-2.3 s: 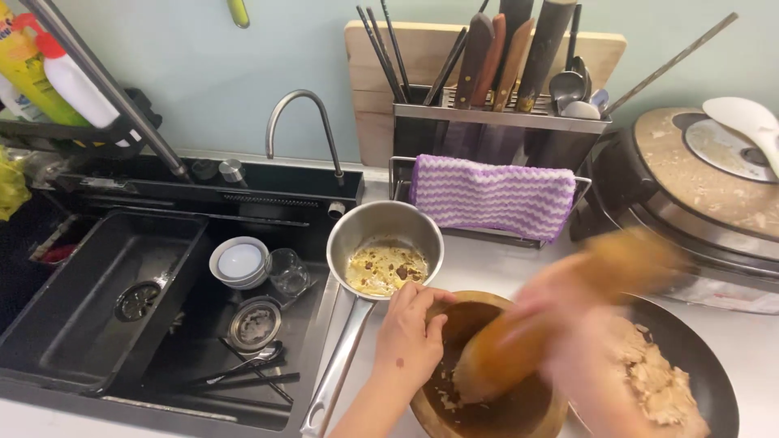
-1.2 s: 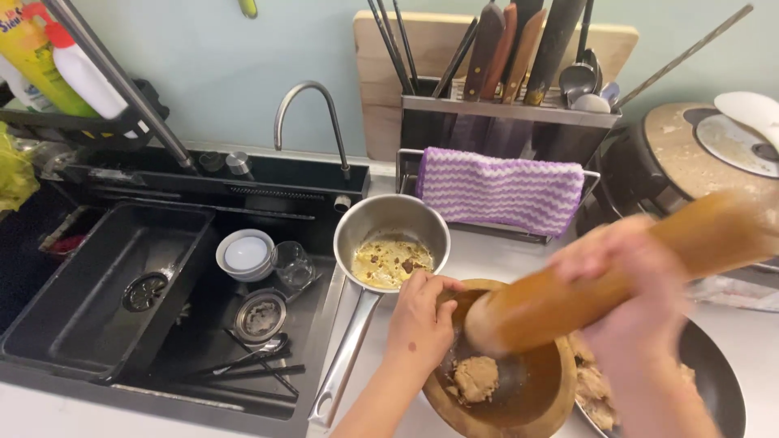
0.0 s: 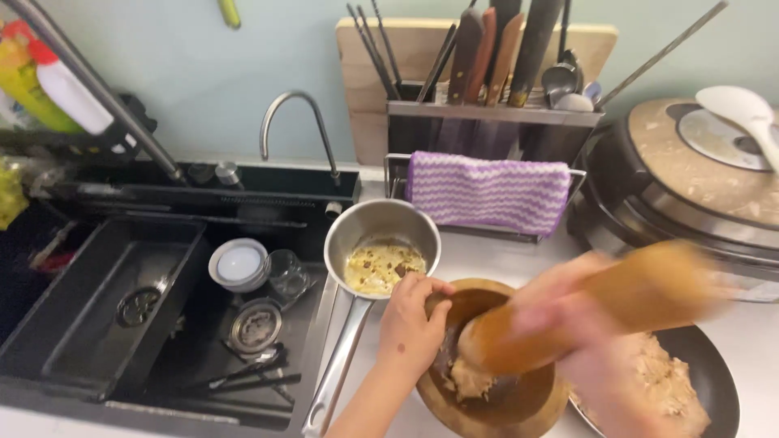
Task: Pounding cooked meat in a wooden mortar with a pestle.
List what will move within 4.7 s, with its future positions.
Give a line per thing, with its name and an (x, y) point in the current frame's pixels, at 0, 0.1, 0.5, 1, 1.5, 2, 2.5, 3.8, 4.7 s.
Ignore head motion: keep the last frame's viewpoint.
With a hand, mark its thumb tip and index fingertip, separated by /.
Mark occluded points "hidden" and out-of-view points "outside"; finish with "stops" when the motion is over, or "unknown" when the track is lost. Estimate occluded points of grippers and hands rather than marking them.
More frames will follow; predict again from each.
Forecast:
wooden pestle: (584, 309) (530, 327) (660, 279) (678, 294) (677, 290) (588, 277) (612, 265) (613, 287) (527, 316)
piece of cooked meat: (470, 378) (476, 376) (496, 368) (493, 362) (490, 354) (473, 361) stops
left hand: (446, 304)/(446, 295) (446, 305)/(447, 295) (486, 401)/(471, 351) (479, 375)/(469, 353) (473, 323)/(474, 316) (439, 298)/(450, 293) stops
right hand: (541, 305)/(540, 310) (496, 319)/(506, 316) (656, 248)/(645, 263) (710, 261)/(689, 287) (731, 252)/(707, 277) (607, 244)/(595, 254) (640, 224)/(628, 241) (650, 250)/(630, 266) (538, 279)/(536, 288)

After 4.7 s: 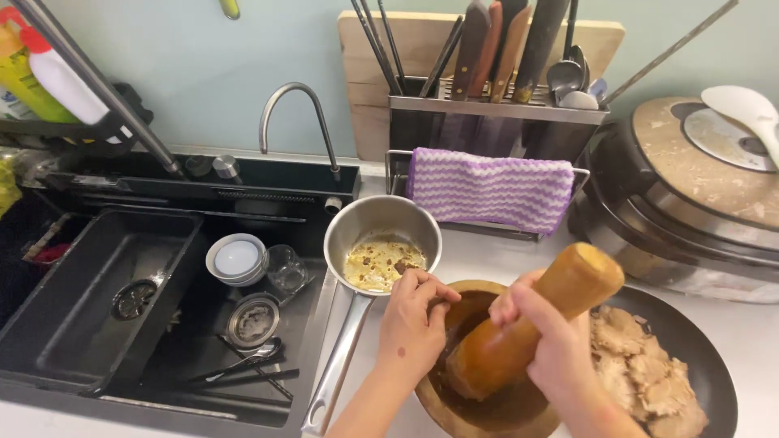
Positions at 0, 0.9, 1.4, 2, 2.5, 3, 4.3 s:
wooden pestle: (533, 320) (598, 290) (646, 280) (673, 297) (694, 299) (631, 268) (601, 277)
piece of cooked meat: (482, 367) (482, 367) (482, 367) (488, 356) (491, 349) (481, 373) (481, 373)
left hand: (442, 306)/(451, 301) (442, 305)/(450, 301) (446, 305)/(452, 304) (487, 385)/(476, 358) (468, 325)/(481, 309) (443, 305)/(448, 299) (443, 302)/(447, 297)
right hand: (545, 284)/(543, 292) (598, 265)/(597, 278) (695, 236)/(669, 265) (696, 260)/(683, 281) (762, 263)/(736, 289) (641, 221)/(630, 235) (581, 252)/(587, 258)

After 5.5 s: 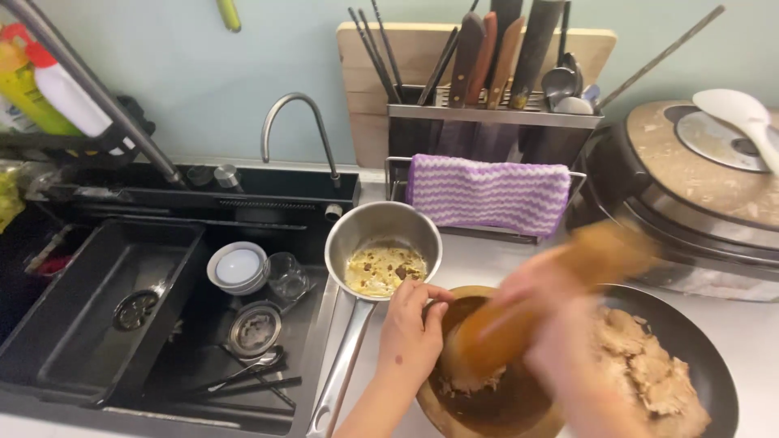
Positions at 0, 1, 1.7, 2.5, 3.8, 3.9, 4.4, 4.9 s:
wooden pestle: (545, 304) (583, 316) (675, 308) (603, 287) (526, 305) (577, 284) (633, 266) (543, 331)
piece of cooked meat: (475, 380) (475, 380) (507, 360) (491, 392) stops
left hand: (441, 305)/(444, 301) (466, 347)/(484, 328) (468, 352)/(472, 336) (442, 308)/(450, 305) stops
right hand: (561, 264)/(549, 271) (569, 281)/(574, 282) (683, 277)/(680, 293) (600, 251)/(598, 261) (517, 275)/(520, 273) (583, 252)/(577, 256) (635, 234)/(631, 246) (542, 300)/(545, 304)

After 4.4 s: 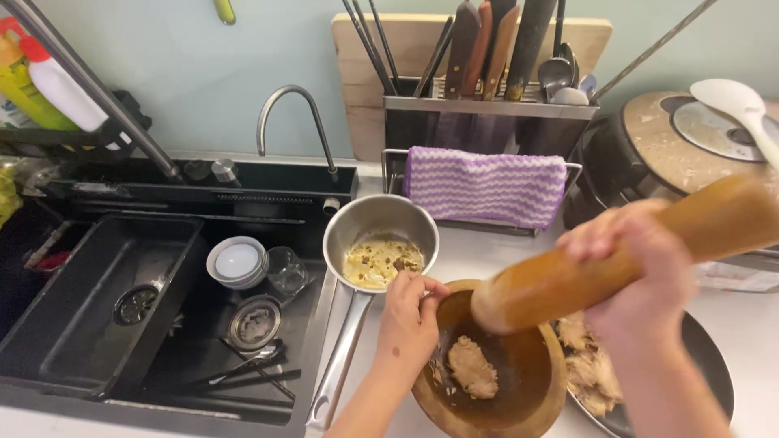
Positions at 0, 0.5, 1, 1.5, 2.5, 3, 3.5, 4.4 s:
wooden pestle: (627, 255) (537, 322) (567, 304) (624, 266) (529, 313) (591, 289) (588, 310) (553, 306)
right hand: (629, 223)/(625, 236) (536, 291)/(540, 295) (549, 287)/(550, 285) (612, 239)/(611, 252) (511, 296)/(518, 295) (580, 256)/(578, 265) (592, 288)/(586, 296) (532, 285)/(538, 285)

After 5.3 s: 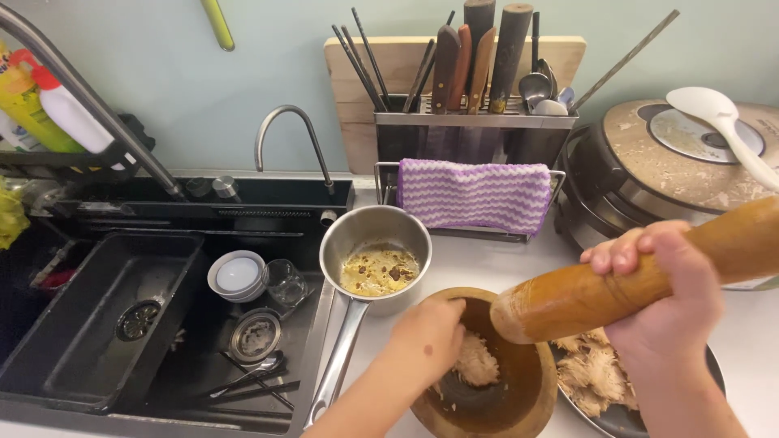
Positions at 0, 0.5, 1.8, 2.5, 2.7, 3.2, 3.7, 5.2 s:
wooden pestle: (639, 276) (571, 275) (598, 270) (602, 281) (552, 314) (551, 312) (636, 286) (594, 274)
piece of cooked meat: (475, 360) (457, 351) (457, 351) (457, 351) (457, 351) (457, 351) (484, 367) (465, 365)
left hand: (459, 327)/(459, 312) (433, 311)/(432, 291) (428, 307)/(426, 292) (431, 306)/(428, 292) (433, 308)/(431, 293) (434, 311)/(435, 297) (473, 382)/(463, 364) (436, 309)/(436, 292)
right hand: (664, 244)/(653, 264) (588, 247)/(577, 260) (617, 243)/(608, 266) (605, 247)/(600, 266) (544, 291)/(545, 301) (533, 288)/(537, 288) (681, 251)/(663, 276) (611, 241)/(598, 252)

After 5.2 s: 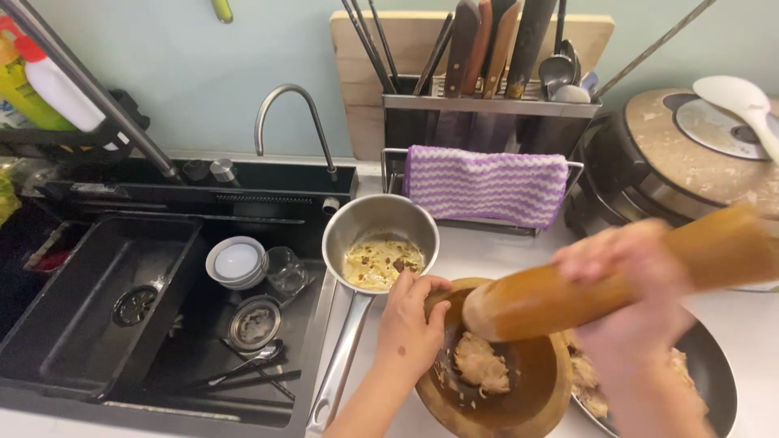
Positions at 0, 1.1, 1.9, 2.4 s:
wooden pestle: (621, 277) (627, 280) (615, 285) (628, 299)
right hand: (643, 243)/(626, 253) (598, 260)/(598, 268) (593, 265)/(594, 268) (591, 283)/(589, 285)

